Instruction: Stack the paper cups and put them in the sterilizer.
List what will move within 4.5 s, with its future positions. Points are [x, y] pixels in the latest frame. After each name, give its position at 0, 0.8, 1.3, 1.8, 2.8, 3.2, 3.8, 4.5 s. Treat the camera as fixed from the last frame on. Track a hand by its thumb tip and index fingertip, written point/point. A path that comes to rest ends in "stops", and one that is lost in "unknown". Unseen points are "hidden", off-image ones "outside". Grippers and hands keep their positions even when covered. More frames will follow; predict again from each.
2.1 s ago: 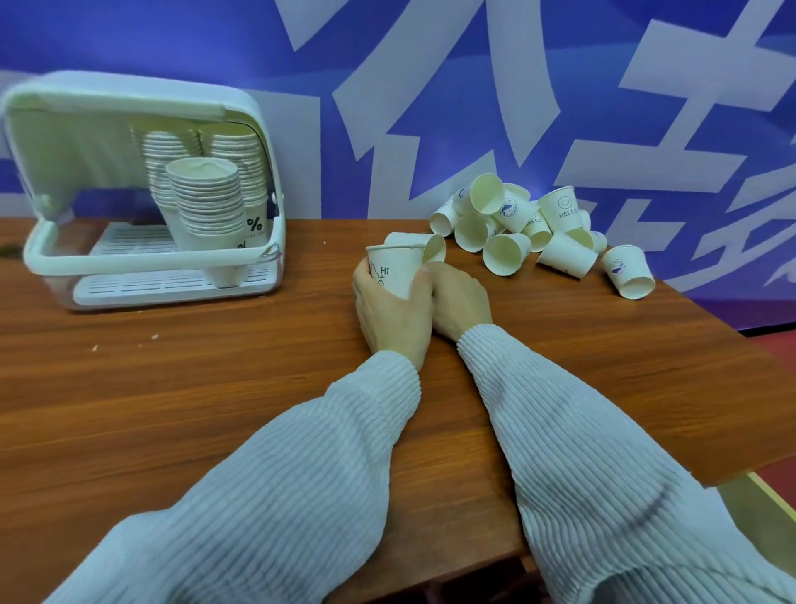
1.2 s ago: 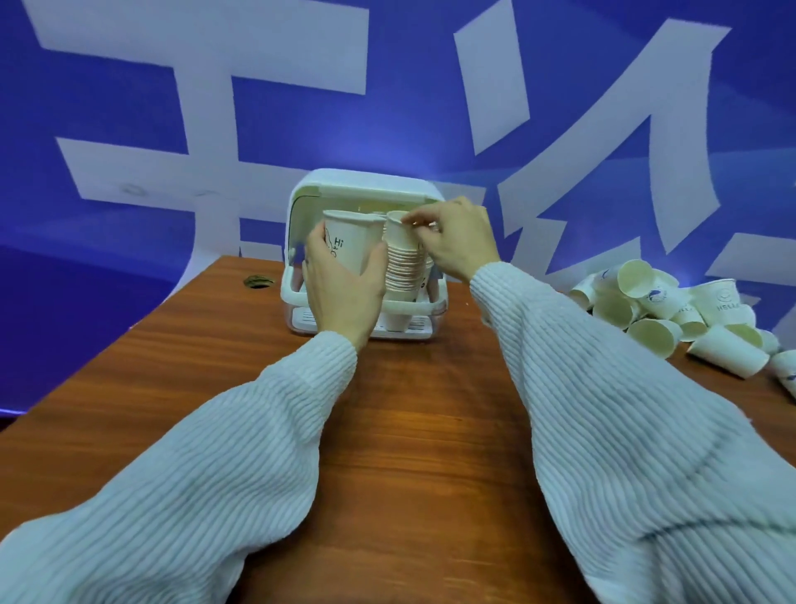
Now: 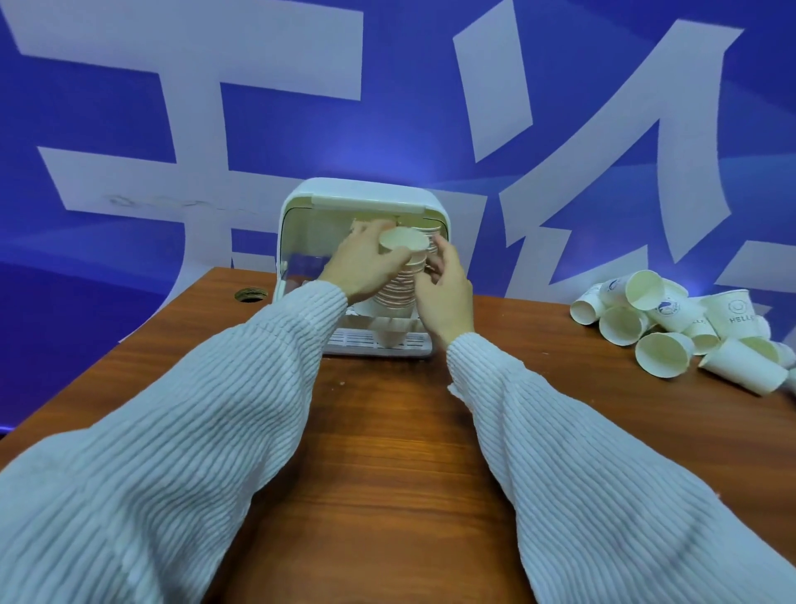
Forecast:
stack of white paper cups: [397, 290] [325, 252] [331, 258] stops
white paper cup with blue logo: [664, 354] [664, 354] [664, 354] [664, 354] [664, 354] [668, 344] [668, 360] [363, 254]
white paper cup with blue logo: outside outside outside outside outside outside outside [439, 263]
left hand: [408, 255]/[392, 227] [344, 262]/[293, 219] [343, 256]/[309, 242] [426, 294]/[422, 277] unknown
right hand: [421, 277]/[432, 235] [389, 303]/[397, 258] [387, 310]/[386, 267] [469, 308]/[460, 292] unknown

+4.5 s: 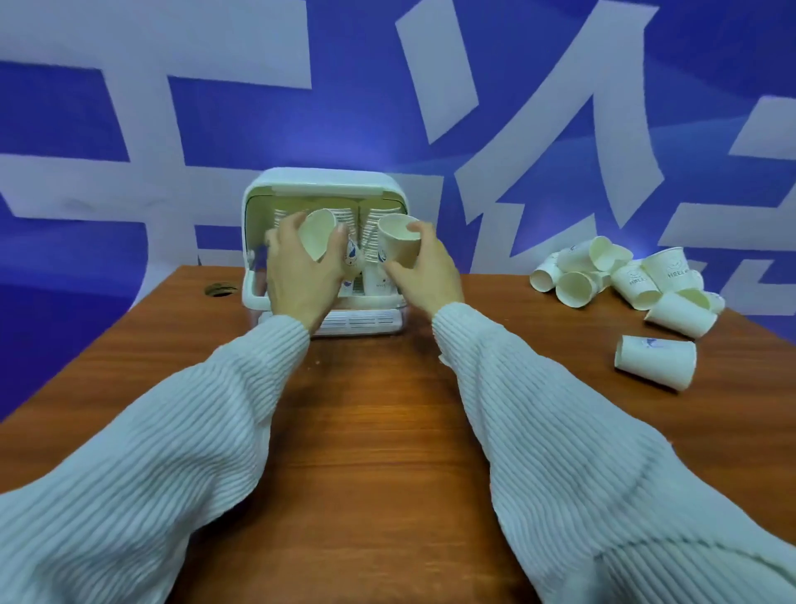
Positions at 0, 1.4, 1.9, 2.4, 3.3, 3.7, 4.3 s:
white paper cup with blue logo: [325, 235] hidden [369, 291] [369, 291] [369, 291] hidden hidden
white paper cup with blue logo: [655, 361] [655, 361] [625, 349] [597, 337] [588, 319] [434, 265] [297, 242]
white paper cup: [680, 315] [680, 315] [680, 315] [680, 315] [636, 292] [475, 234] [363, 276]
left hand: [341, 225]/[304, 214] [417, 266]/[392, 242] unknown
right hand: [385, 262]/[407, 229] [485, 300]/[481, 291] unknown

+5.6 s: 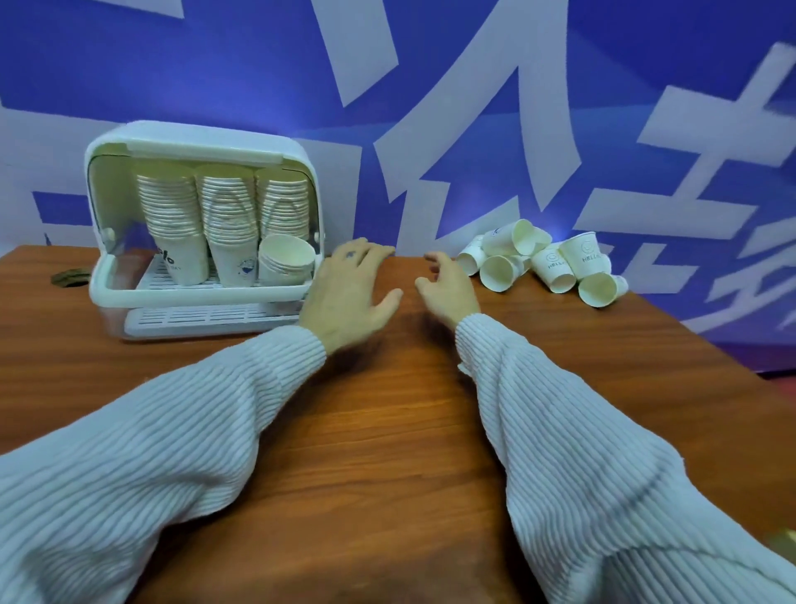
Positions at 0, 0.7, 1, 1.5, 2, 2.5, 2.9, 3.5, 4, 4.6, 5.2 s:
white paper cup with blue logo: [500, 271] [503, 276] [455, 296] [433, 305] [432, 305] [406, 274] [222, 218] [209, 187] [278, 242] hidden hidden
white paper cup with blue logo: [511, 239] [511, 239] [511, 239] [534, 276] [532, 276] [454, 231] [287, 207] [275, 251] hidden hidden hidden
left hand: [400, 290]/[388, 255] [429, 302]/[426, 270] [458, 333]/[449, 259] [447, 328]/[433, 269] [447, 327]/[429, 268] [426, 297]/[396, 239] [256, 233]/[172, 175] [240, 201]/[171, 157] [300, 254]/[256, 228] [418, 302]/[412, 268] [462, 296]/[450, 273]
right hand: [419, 279]/[426, 253] [510, 282]/[518, 289] [465, 281]/[484, 308] [509, 293]/[511, 289] [499, 292]/[511, 284] [481, 228]/[487, 217] [311, 219]/[292, 201] [301, 248]/[278, 219] [334, 252]/[325, 223] [437, 278]/[436, 259] [488, 260]/[497, 239]

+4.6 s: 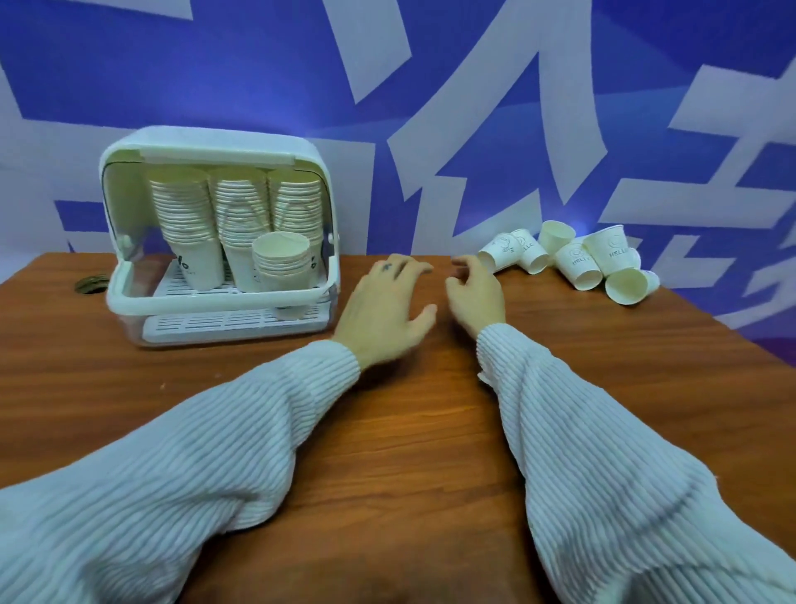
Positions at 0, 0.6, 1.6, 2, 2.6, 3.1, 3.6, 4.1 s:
white paper cup with HI print: [499, 253] [488, 254] [468, 287] [468, 286] [465, 301] [264, 248] [203, 229] [261, 196]
white paper cup: [631, 285] [631, 285] [627, 281] [631, 286] [595, 287] [356, 201] [280, 245] hidden
left hand: [435, 305]/[428, 269] [480, 296]/[467, 272] [482, 303]/[459, 270] [482, 302]/[456, 270] [487, 306]/[459, 281] [290, 247]/[227, 206] [227, 235]/[158, 194] [277, 208]/[237, 162]
right hand: [454, 278]/[453, 259] [507, 258]/[516, 235] [623, 284]/[617, 283] [612, 297]/[615, 288] [634, 288]/[620, 283] [397, 197]/[393, 183] [308, 237]/[294, 231] [314, 235]/[293, 228]

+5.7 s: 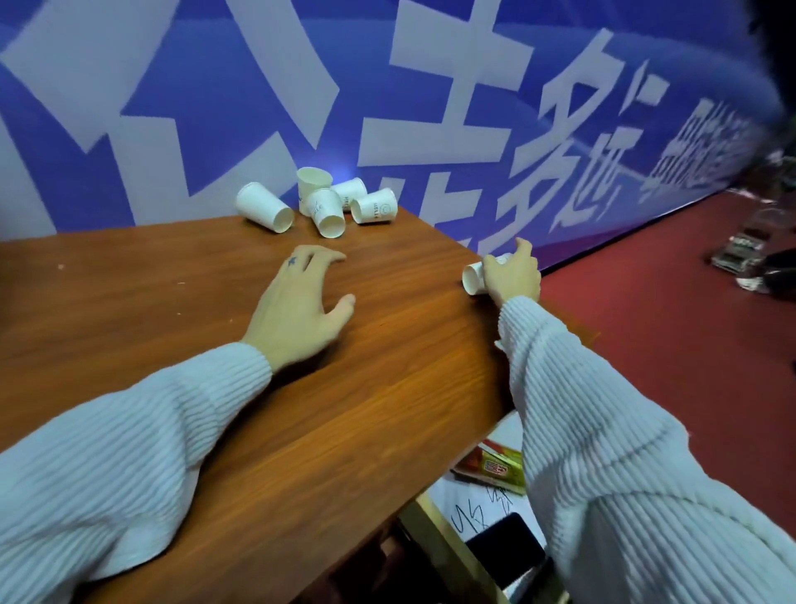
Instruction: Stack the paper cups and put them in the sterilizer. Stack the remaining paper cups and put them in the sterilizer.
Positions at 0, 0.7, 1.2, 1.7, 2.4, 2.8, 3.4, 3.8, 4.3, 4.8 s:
white paper cup with HELLO smiley: [484, 275] [352, 278] [282, 257] [259, 252] outside outside outside outside outside hidden
white paper cup with HELLO smiley: [326, 212] [326, 212] [327, 210] [337, 218] outside outside outside hidden hidden hidden
left hand: [354, 296]/[345, 259] [376, 304]/[335, 241] [310, 275]/[259, 221] [294, 266]/[241, 226] outside outside outside outside outside [190, 257]/[176, 221]
right hand: [489, 259]/[516, 244] [352, 268]/[344, 242] [321, 214]/[333, 203] [302, 228]/[327, 195] outside outside outside outside outside [252, 239]/[267, 213]

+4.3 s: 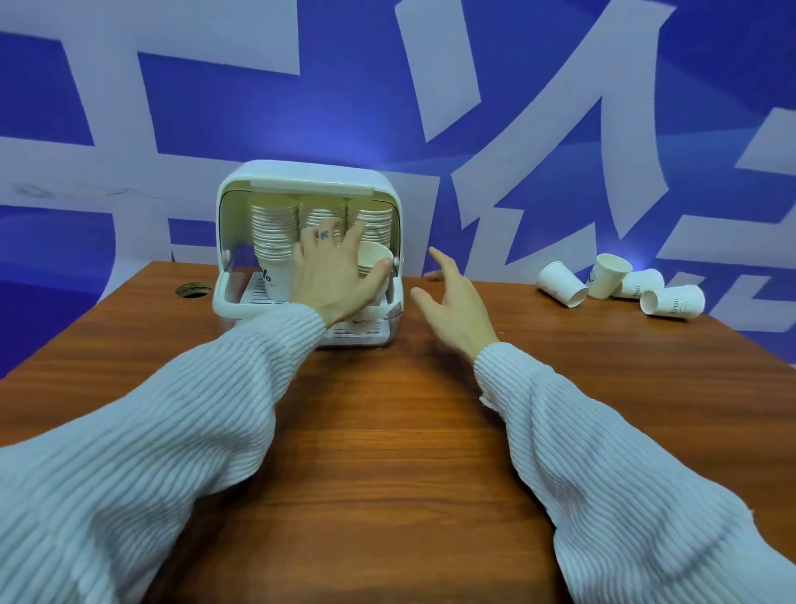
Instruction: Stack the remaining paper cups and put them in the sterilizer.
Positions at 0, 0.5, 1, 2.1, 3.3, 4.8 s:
white paper cup with HELLO smiley: [561, 284] [561, 284] [562, 279] [525, 299] [313, 209] [375, 250]
white paper cup with blue logo: [607, 275] [607, 275] [607, 275] [576, 279] [361, 256] hidden
left hand: [384, 258]/[360, 230] [542, 319]/[534, 289] [541, 292]/[511, 288] [554, 290]/[501, 265] [344, 216]/[284, 181] [392, 268]/[357, 232]
right hand: [414, 287]/[431, 247] [570, 312]/[585, 292] [559, 291]/[577, 276] [590, 293]/[589, 282] [379, 267]/[351, 243] [439, 291]/[432, 267]

